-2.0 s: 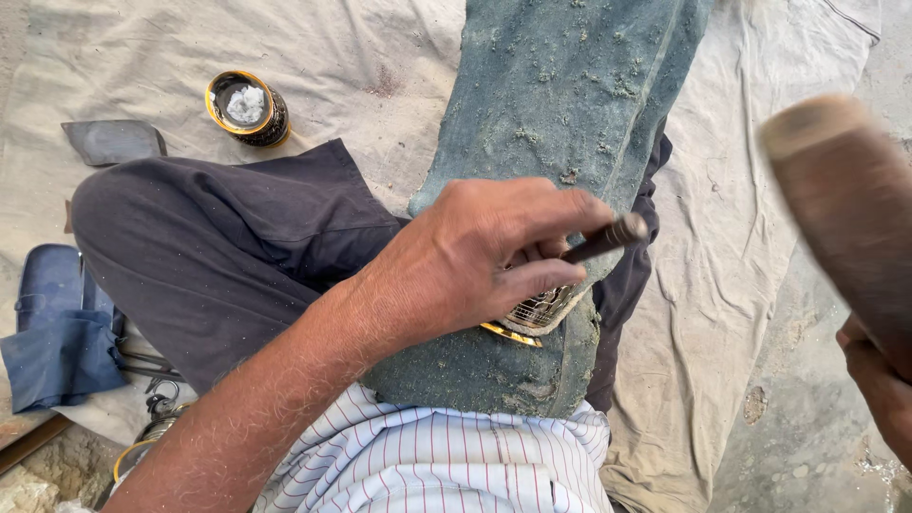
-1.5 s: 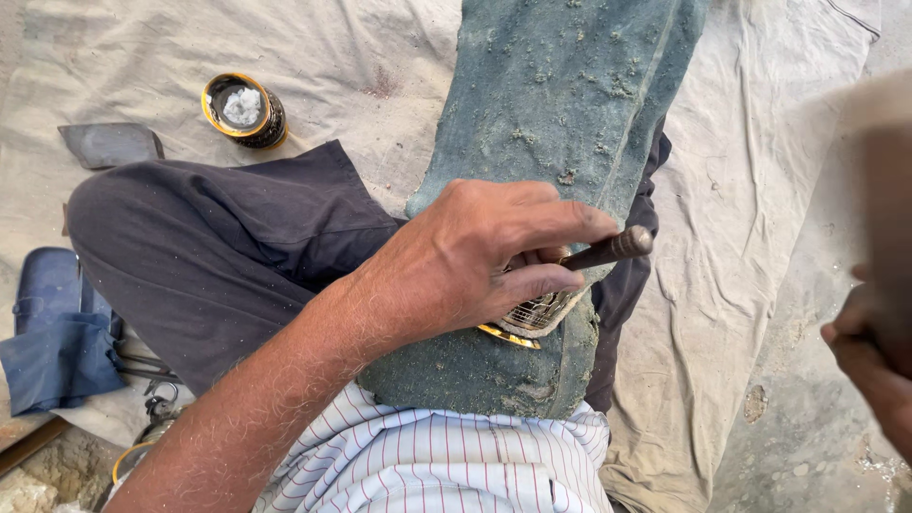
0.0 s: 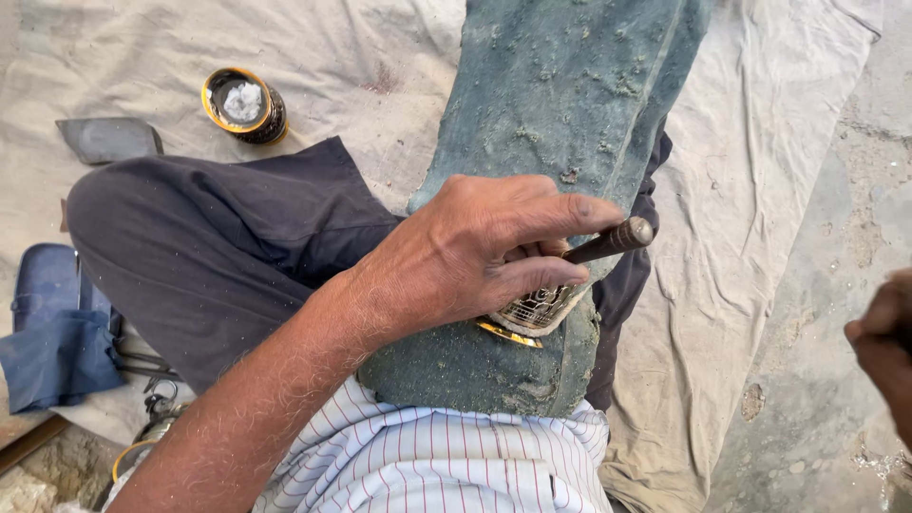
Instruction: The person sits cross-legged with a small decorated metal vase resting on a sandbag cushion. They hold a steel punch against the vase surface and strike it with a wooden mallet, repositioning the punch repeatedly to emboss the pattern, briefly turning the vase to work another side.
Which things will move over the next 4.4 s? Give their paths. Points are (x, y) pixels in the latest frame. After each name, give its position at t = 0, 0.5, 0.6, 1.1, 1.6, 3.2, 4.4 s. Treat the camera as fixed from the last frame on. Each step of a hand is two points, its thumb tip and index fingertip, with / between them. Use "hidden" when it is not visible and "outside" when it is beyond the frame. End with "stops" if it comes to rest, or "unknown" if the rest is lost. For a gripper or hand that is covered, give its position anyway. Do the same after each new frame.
dark steel punch: (608, 242) (613, 238) (610, 238) (606, 245) (607, 242) (598, 219) (600, 227)
wooden mallet: (839, 326) (857, 381) (784, 267) (809, 249) (907, 331) hidden hidden
left hand: (578, 284)/(625, 213) (583, 285)/(616, 209) (584, 285)/(618, 211) (577, 291)/(610, 221) (575, 281)/(620, 212) (577, 267)/(603, 193) (584, 277)/(608, 204)
right hand: (850, 330)/(862, 343) (844, 340)/(853, 343) (839, 336)/(849, 336) (842, 325)/(852, 316) (853, 318)/(862, 296) (874, 310)/(896, 338) unknown

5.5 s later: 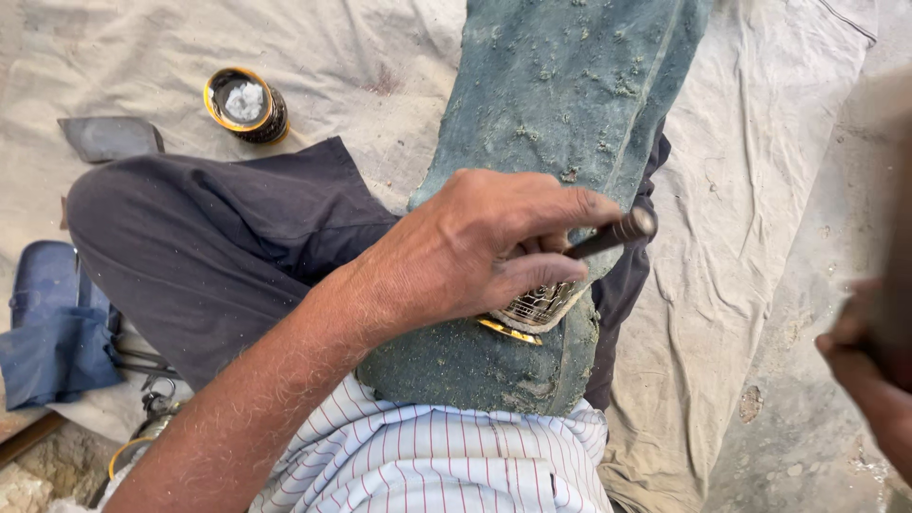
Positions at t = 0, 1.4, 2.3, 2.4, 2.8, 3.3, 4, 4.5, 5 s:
dark steel punch: (608, 237) (597, 239) (603, 244) (600, 244) (597, 240) (588, 211) (601, 230) (600, 232) (607, 246)
wooden mallet: (893, 256) (877, 395) (810, 269) (804, 258) (841, 316) (895, 401) (832, 220) (813, 239) (794, 257)
right hand: (836, 342)/(845, 346) (847, 341)/(861, 342) (851, 339)/(871, 358) (850, 341)/(869, 358) (848, 341)/(865, 351) (853, 335)/(868, 335) (849, 337)/(862, 336) (847, 335)/(865, 300) (843, 343)/(855, 306)

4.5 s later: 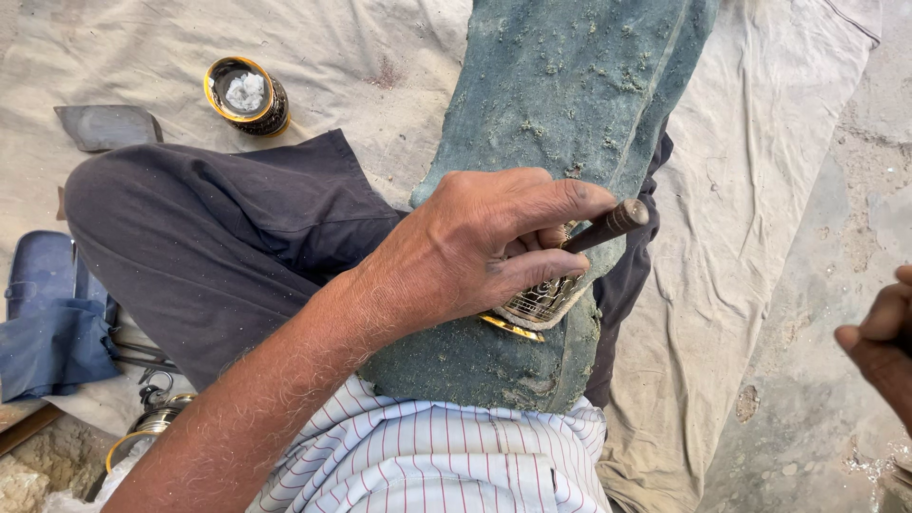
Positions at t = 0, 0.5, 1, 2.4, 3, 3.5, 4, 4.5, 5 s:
dark steel punch: (606, 228) (613, 243) (611, 228) (590, 211) (587, 229) (602, 253) (602, 250) (602, 262) (560, 248)
wooden mallet: (814, 239) (794, 257) (857, 244) hidden (873, 225) (874, 356) (904, 355) (837, 311) (769, 265)
left hand: (581, 276)/(613, 195) (583, 281)/(622, 214) (586, 276)/(617, 204) (574, 270)/(599, 193) (577, 280)/(593, 211) (580, 291)/(608, 225) (578, 291)/(613, 229) (581, 300)/(603, 239) (571, 289)/(566, 234)
right hand: (845, 335)/(864, 301) (841, 344)/(854, 307) (844, 352)/(858, 324) (852, 341)/(866, 316) (795, 337)/(825, 298) (790, 367)/(842, 324) (820, 362)/(843, 374) (835, 367)/(854, 376) (806, 355)/(822, 336)

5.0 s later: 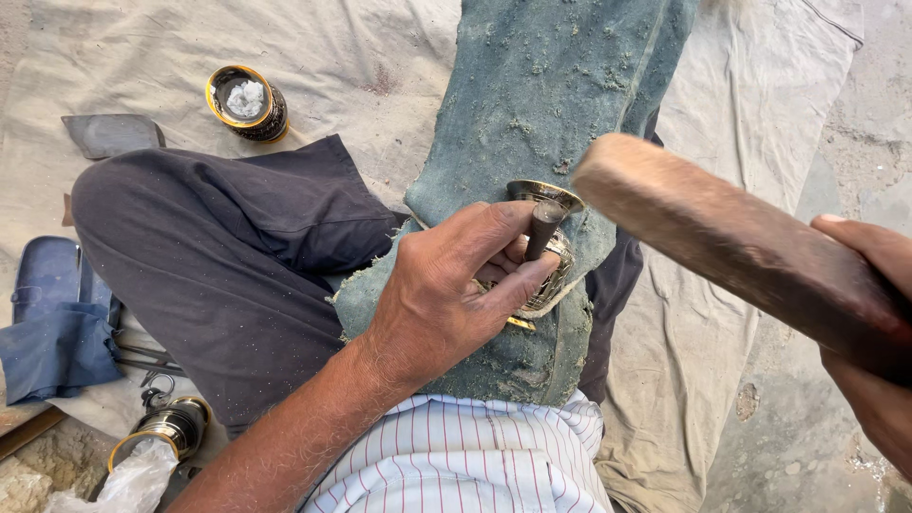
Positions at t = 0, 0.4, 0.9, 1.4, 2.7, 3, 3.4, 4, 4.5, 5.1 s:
dark steel punch: (542, 229) (548, 232) (567, 236) (591, 252) (594, 268) (595, 268) (569, 264) (480, 220) (483, 209) (526, 161)
wooden mallet: (755, 254) (804, 150) (800, 213) (796, 292) (775, 333) (879, 336) (823, 386) (599, 338) (609, 338) (618, 338)
black and gold patterned vase: (544, 276) (544, 276) (544, 276) (544, 276) (544, 276) (544, 276) (544, 276) (529, 252) (531, 247) (535, 260)
left hand: (553, 269)/(547, 216) (554, 268)/(551, 213) (571, 276)/(584, 220) (567, 289)/(597, 229) (563, 297)/(606, 243) (564, 298)/(607, 245) (549, 276)/(571, 228) (483, 260)/(477, 207) (483, 246)/(481, 194) (525, 215)/(526, 152)
right hand: (794, 340)/(808, 322) (795, 330)/(818, 327) (791, 330)/(830, 343) (759, 383)/(791, 301) (782, 398)/(803, 403) (771, 406)/(791, 400) (718, 374)/(800, 326) (595, 333)/(613, 293) (593, 319)/(626, 258) (606, 358)/(631, 301)

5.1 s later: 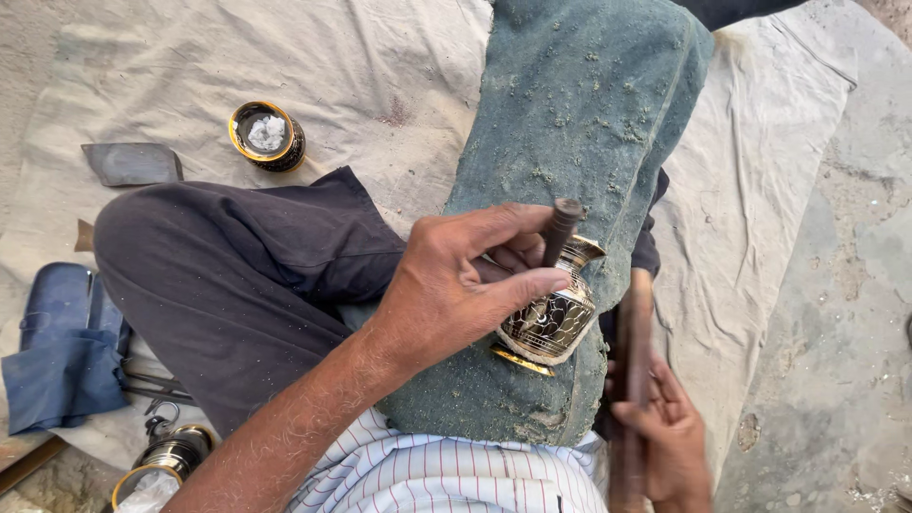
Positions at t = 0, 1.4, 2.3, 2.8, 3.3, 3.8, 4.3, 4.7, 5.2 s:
dark steel punch: (559, 232) (608, 259) (595, 237) (602, 241) (611, 245) (610, 247) (611, 250) (613, 256) (611, 263)
wooden mallet: (633, 385) (836, 185) (869, 298) (827, 205) (899, 269) (904, 211) (862, 211) (902, 240) (816, 300)
left hand: (558, 286)/(558, 223) (600, 302)/(612, 234) (596, 289)/(612, 214) (598, 289)/(609, 212) (599, 293)/(614, 222) (596, 294)/(611, 227) (597, 295)/(620, 226) (594, 298)/(620, 230) (592, 302)/(631, 235)
right hand: (621, 406)/(645, 347) (814, 304)/(807, 261) (816, 292)/(842, 246) (845, 296)/(845, 262) (837, 292)/(840, 269) (835, 295)/(842, 279) (842, 308)/(852, 300) (871, 318)/(886, 300) (857, 346)/(867, 336)

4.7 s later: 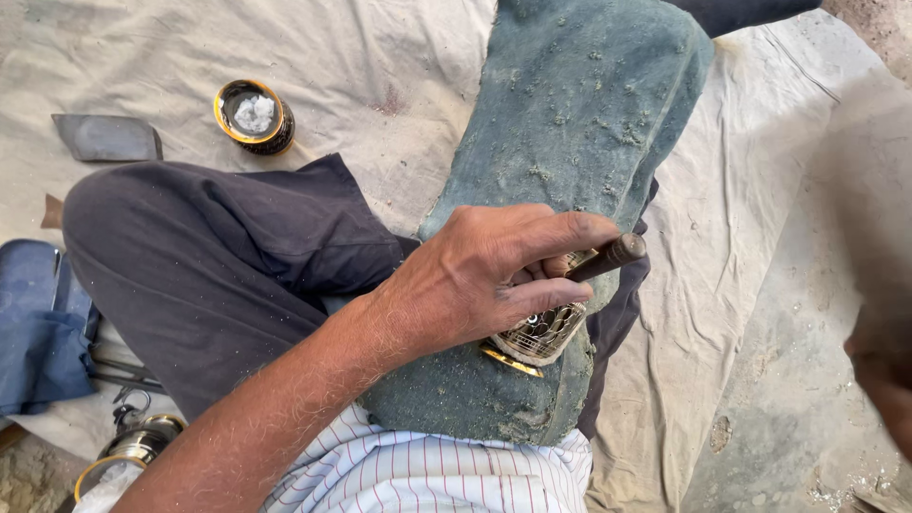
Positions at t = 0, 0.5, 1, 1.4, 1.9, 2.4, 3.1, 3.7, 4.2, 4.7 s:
dark steel punch: (604, 259) (602, 267) (603, 273) (600, 278) (611, 241) (644, 259) stops
wooden mallet: (876, 256) (793, 311) (870, 302) (794, 309) (765, 322) (829, 227) (818, 199) (786, 262) (829, 252) (786, 301)
left hand: (583, 301)/(613, 234) (582, 305)/(624, 240) (579, 310)/(628, 244) (584, 303)/(631, 242) (605, 294)/(616, 226) (622, 303)/(655, 231) (624, 306)/(655, 241) (616, 305)/(647, 233) (613, 300)/(646, 232) (608, 303)/(649, 235)
right hand: (843, 330)/(858, 314) (829, 357)/(838, 348) (827, 371)/(842, 364) (802, 367)/(824, 354) (719, 390)/(739, 332) (806, 332)/(822, 282) (777, 321)/(801, 276) (806, 346)/(824, 312) (821, 341)/(834, 306) (823, 357)/(846, 315)

